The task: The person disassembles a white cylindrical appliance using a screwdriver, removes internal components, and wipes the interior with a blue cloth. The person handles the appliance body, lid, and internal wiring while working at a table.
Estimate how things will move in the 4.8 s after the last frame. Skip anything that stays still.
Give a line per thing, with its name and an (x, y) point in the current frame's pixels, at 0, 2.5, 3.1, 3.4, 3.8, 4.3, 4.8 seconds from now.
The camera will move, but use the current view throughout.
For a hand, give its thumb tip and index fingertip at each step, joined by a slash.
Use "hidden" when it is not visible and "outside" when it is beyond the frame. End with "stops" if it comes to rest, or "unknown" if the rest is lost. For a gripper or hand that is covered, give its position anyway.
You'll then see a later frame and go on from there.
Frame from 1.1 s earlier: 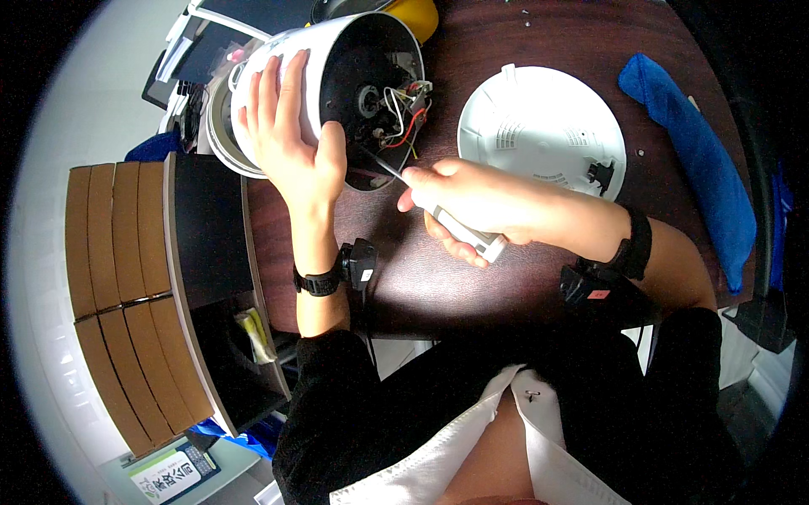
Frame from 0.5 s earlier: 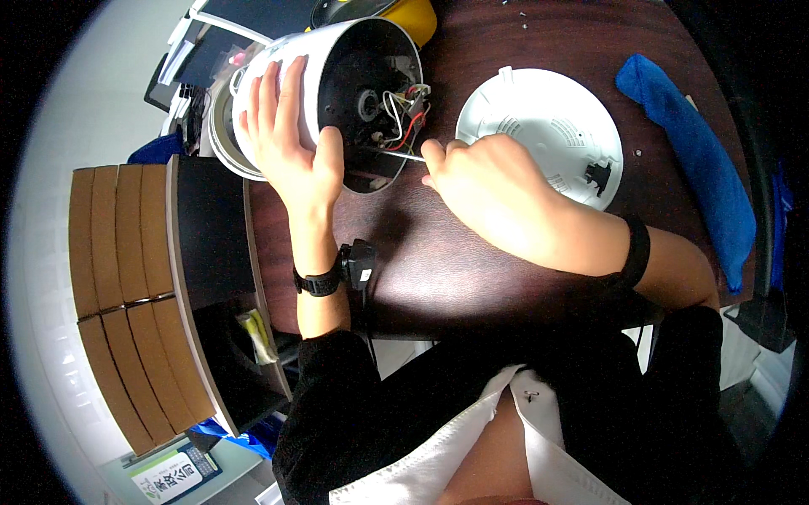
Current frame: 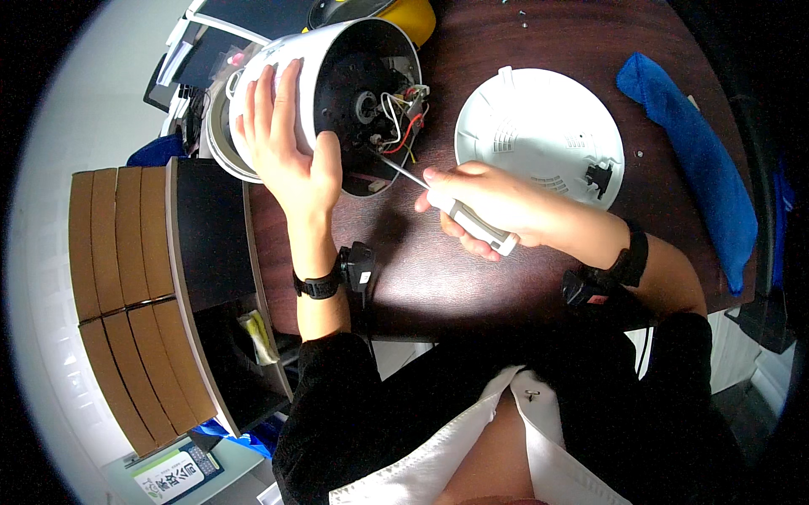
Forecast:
white and grey screwdriver: (449, 207) (446, 204) (447, 196) (428, 164) (434, 194) (449, 204) (446, 203)
right hand: (428, 172)/(422, 211) (433, 184)/(420, 210) (425, 180)/(423, 209) (439, 184)/(449, 170) (423, 192)/(428, 210) (425, 180)/(420, 208) (418, 178)/(413, 212)

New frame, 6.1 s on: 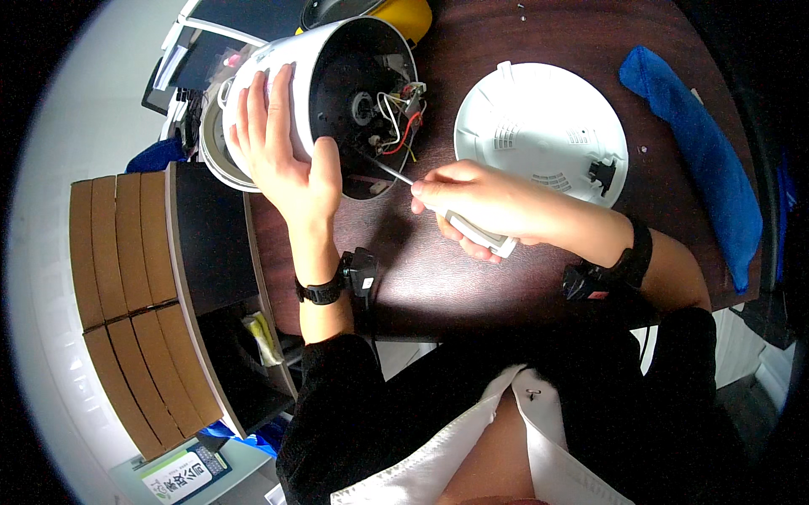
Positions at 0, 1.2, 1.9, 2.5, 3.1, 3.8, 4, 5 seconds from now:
white and grey screwdriver: (442, 210) (443, 205) (443, 210) (448, 207) (445, 209) (442, 208) (442, 205) (423, 171)
right hand: (418, 188)/(422, 213) (420, 177)/(416, 213) (412, 189)/(420, 209) (422, 179)/(424, 207) (420, 179)/(415, 216) (420, 181)/(413, 218) (416, 177)/(412, 214) (429, 191)/(444, 176)

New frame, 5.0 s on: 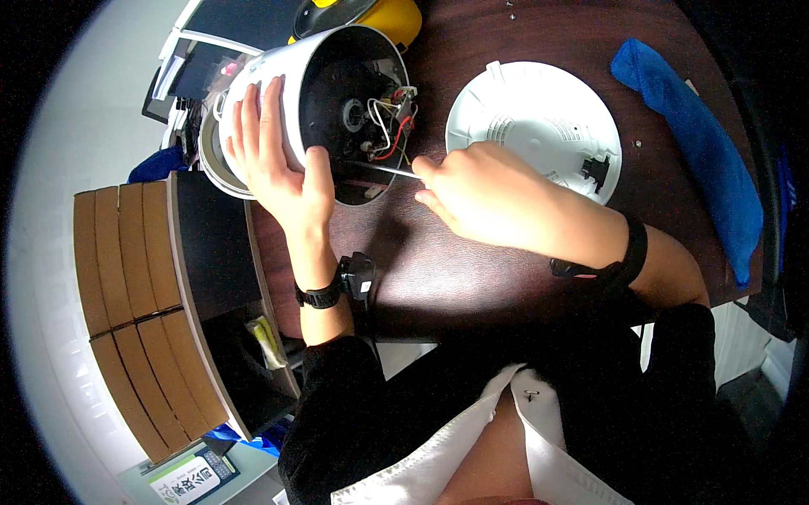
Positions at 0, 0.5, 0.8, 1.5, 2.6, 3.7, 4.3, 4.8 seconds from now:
white cylindrical rice cooker body: (315, 114) (314, 122) (316, 131) (322, 129) (323, 123) (328, 121) (332, 118) (334, 116)
white and grey screwdriver: (416, 175) (438, 164) (441, 170) (460, 169) (468, 204) (464, 176) (473, 206) (470, 211)
left hand: (317, 144)/(280, 80) (227, 132)/(219, 124) (235, 170)/(252, 137) (243, 208)/(251, 144) (233, 182)/(253, 131) (239, 176)/(255, 129) (235, 153)/(264, 119) (238, 150)/(270, 118)
right hand: (422, 195)/(437, 180) (439, 181)/(458, 170) (440, 185)/(460, 175) (452, 184)/(471, 183) (452, 198)/(459, 216) (466, 192)/(480, 171) (462, 187)/(448, 208) (460, 201)/(447, 215)

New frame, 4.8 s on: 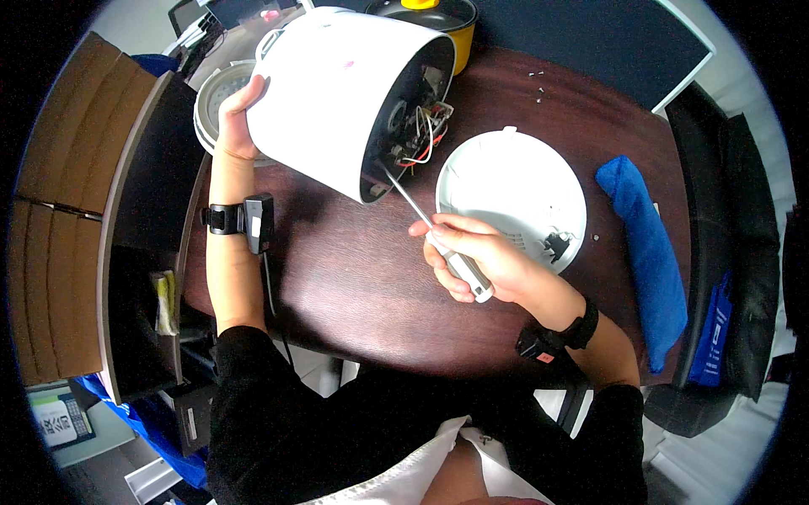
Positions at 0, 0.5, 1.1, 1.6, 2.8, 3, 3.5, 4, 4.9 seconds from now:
white and grey screwdriver: (439, 239) (440, 238) (443, 232) (457, 212) (445, 230) (445, 229) (445, 227) (448, 200) (441, 228)
right hand: (436, 225)/(414, 235) (438, 224)/(413, 234) (433, 230)/(417, 233) (445, 222)/(448, 214) (433, 230)/(431, 247) (432, 229)/(427, 243) (434, 230)/(418, 236) (452, 217)/(458, 201) (429, 233)/(422, 243)

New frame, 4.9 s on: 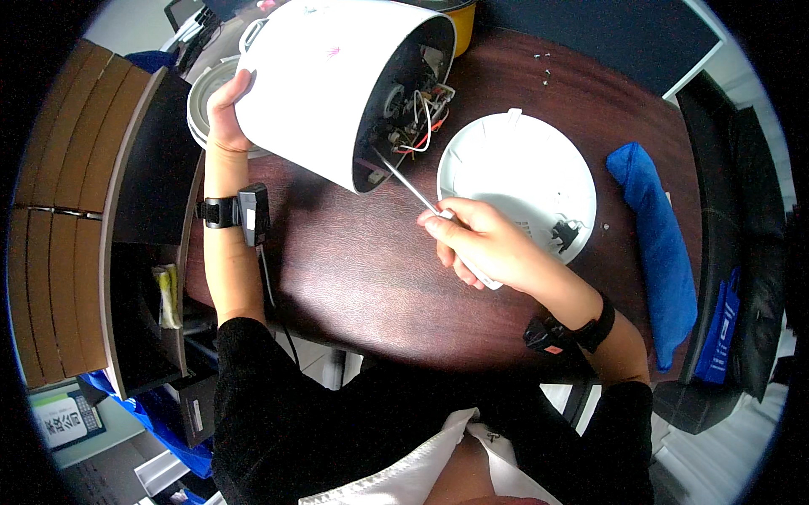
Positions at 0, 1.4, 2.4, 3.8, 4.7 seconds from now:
white cylindrical rice cooker body: (344, 90) (343, 91) (345, 89) (335, 89) (357, 78)
white and grey screwdriver: (442, 217) (443, 202) (454, 218) (503, 229) (480, 213)
left hand: (233, 76)/(280, 54) (233, 74)/(277, 56) (229, 83)/(277, 57) (220, 122)/(272, 65) (246, 117)/(302, 65)
right hand: (430, 222)/(424, 233) (441, 213)/(449, 200) (438, 224)/(448, 242) (499, 244)/(509, 229) (474, 233)/(478, 237)

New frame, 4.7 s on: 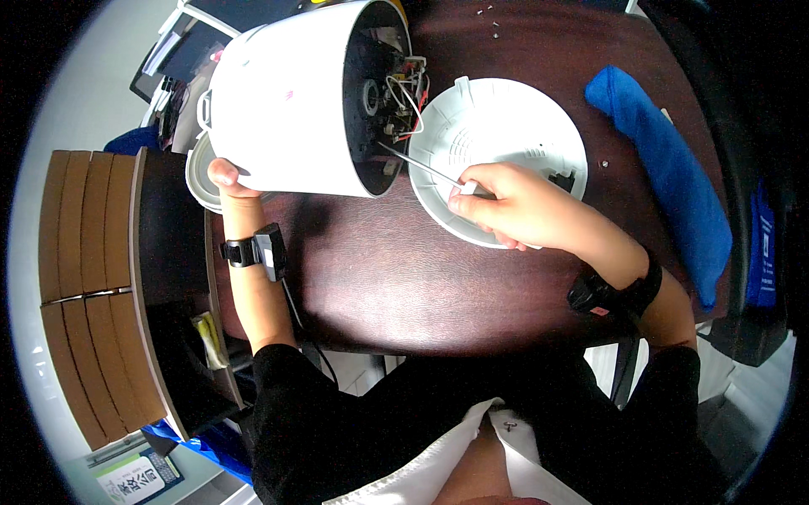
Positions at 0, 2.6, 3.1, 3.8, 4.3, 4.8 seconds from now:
white and grey screwdriver: (465, 189) (519, 166) stops
right hand: (455, 212)/(467, 214) (376, 153)/(369, 163) (385, 154)/(384, 148) (369, 155)/(369, 170) (374, 159)/(368, 168) (450, 183)/(469, 176)

